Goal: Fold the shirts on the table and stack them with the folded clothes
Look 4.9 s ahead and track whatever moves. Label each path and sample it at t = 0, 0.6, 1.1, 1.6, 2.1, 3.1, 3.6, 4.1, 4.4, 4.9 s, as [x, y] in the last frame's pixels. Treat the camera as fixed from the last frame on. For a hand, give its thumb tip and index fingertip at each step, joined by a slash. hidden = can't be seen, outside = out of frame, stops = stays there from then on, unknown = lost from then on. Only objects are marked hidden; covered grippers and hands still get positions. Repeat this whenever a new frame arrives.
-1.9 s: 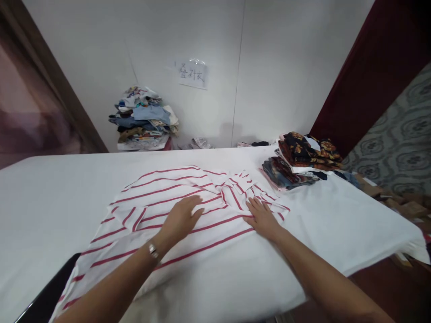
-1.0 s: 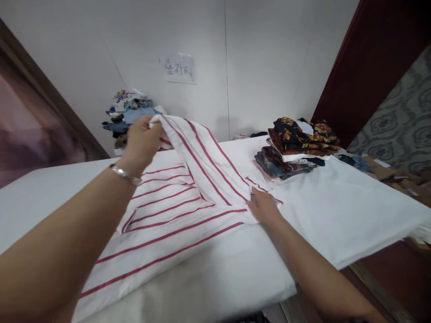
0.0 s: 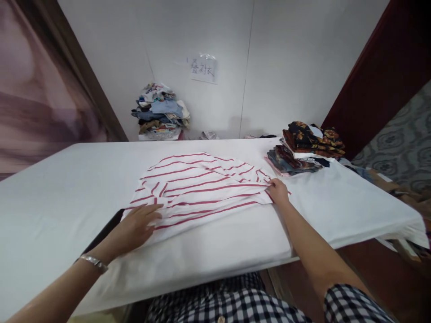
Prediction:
white shirt with red stripes: [201, 191] [200, 190] [204, 189] [200, 192] [197, 190] [198, 193] [196, 196] [195, 198] [195, 196] [191, 197]
left hand: [152, 219]/[161, 215] [174, 194]/[175, 195] [183, 202]/[186, 193] [169, 177]/[169, 178] [155, 228]/[163, 224] [166, 208]/[168, 198] [158, 197]/[156, 194] [175, 209]/[172, 196] stops
right hand: [272, 186]/[267, 185] [266, 185]/[264, 184] [265, 186]/[263, 182] [269, 183]/[266, 182] [269, 195]/[262, 195] [245, 185]/[242, 184] [215, 166]/[213, 165] [217, 158]/[220, 160] [222, 146]/[222, 148] [215, 150]/[219, 153]

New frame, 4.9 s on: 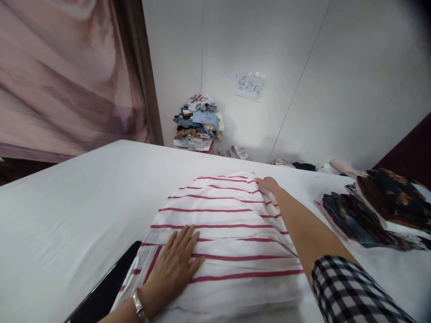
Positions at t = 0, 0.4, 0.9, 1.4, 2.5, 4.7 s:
white shirt with red stripes: [221, 239] [236, 240] [233, 242] [231, 237] [229, 262] [248, 274]
left hand: [201, 258]/[201, 233] [200, 240]/[200, 228] [208, 188]/[208, 183] [195, 169]/[194, 168] [179, 259]/[185, 253] outside/[161, 285]
right hand: [256, 178]/[259, 181] [270, 171]/[270, 174] [251, 190]/[256, 191] [297, 159]/[299, 150] [347, 261]/[346, 255] [339, 240]/[332, 237]

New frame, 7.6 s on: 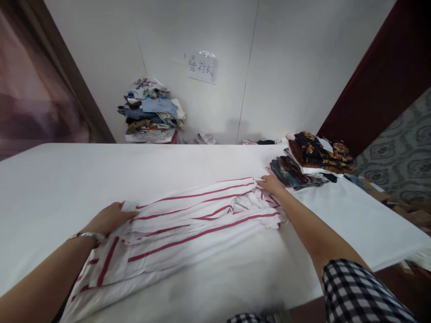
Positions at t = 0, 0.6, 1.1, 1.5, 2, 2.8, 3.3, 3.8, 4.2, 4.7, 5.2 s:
white shirt with red stripes: [192, 226] [195, 225] [211, 216] [212, 223] [231, 212] [215, 219] [211, 226] [226, 218] stops
right hand: [257, 182]/[260, 182] [256, 179]/[258, 172] [218, 219]/[215, 206] [211, 236]/[206, 222] [233, 209]/[228, 202] [221, 229]/[212, 221] [224, 221]/[217, 216] [229, 219]/[228, 196] [237, 222]/[226, 203] [239, 225]/[229, 210] [264, 249]/[265, 238]

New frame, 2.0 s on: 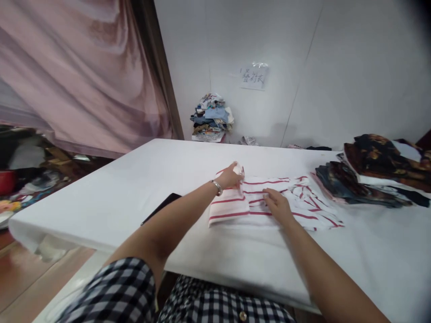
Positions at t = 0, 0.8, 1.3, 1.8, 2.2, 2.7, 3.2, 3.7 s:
white shirt with red stripes: [263, 199] [248, 200] [244, 202] [257, 203] [257, 203] [256, 203] [256, 204] [254, 206]
left hand: [242, 177]/[234, 165] [208, 189]/[203, 184] [211, 182]/[204, 174] [232, 197]/[227, 188] [242, 208]/[239, 198] [241, 208]/[239, 198] [240, 202]/[238, 193] [258, 184]/[254, 172]
right hand: [264, 196]/[261, 191] [251, 208]/[246, 201] [255, 201]/[250, 197] [260, 202]/[262, 186] [267, 208]/[259, 191] [269, 212]/[261, 198] [289, 233]/[292, 228] [271, 217]/[269, 220]

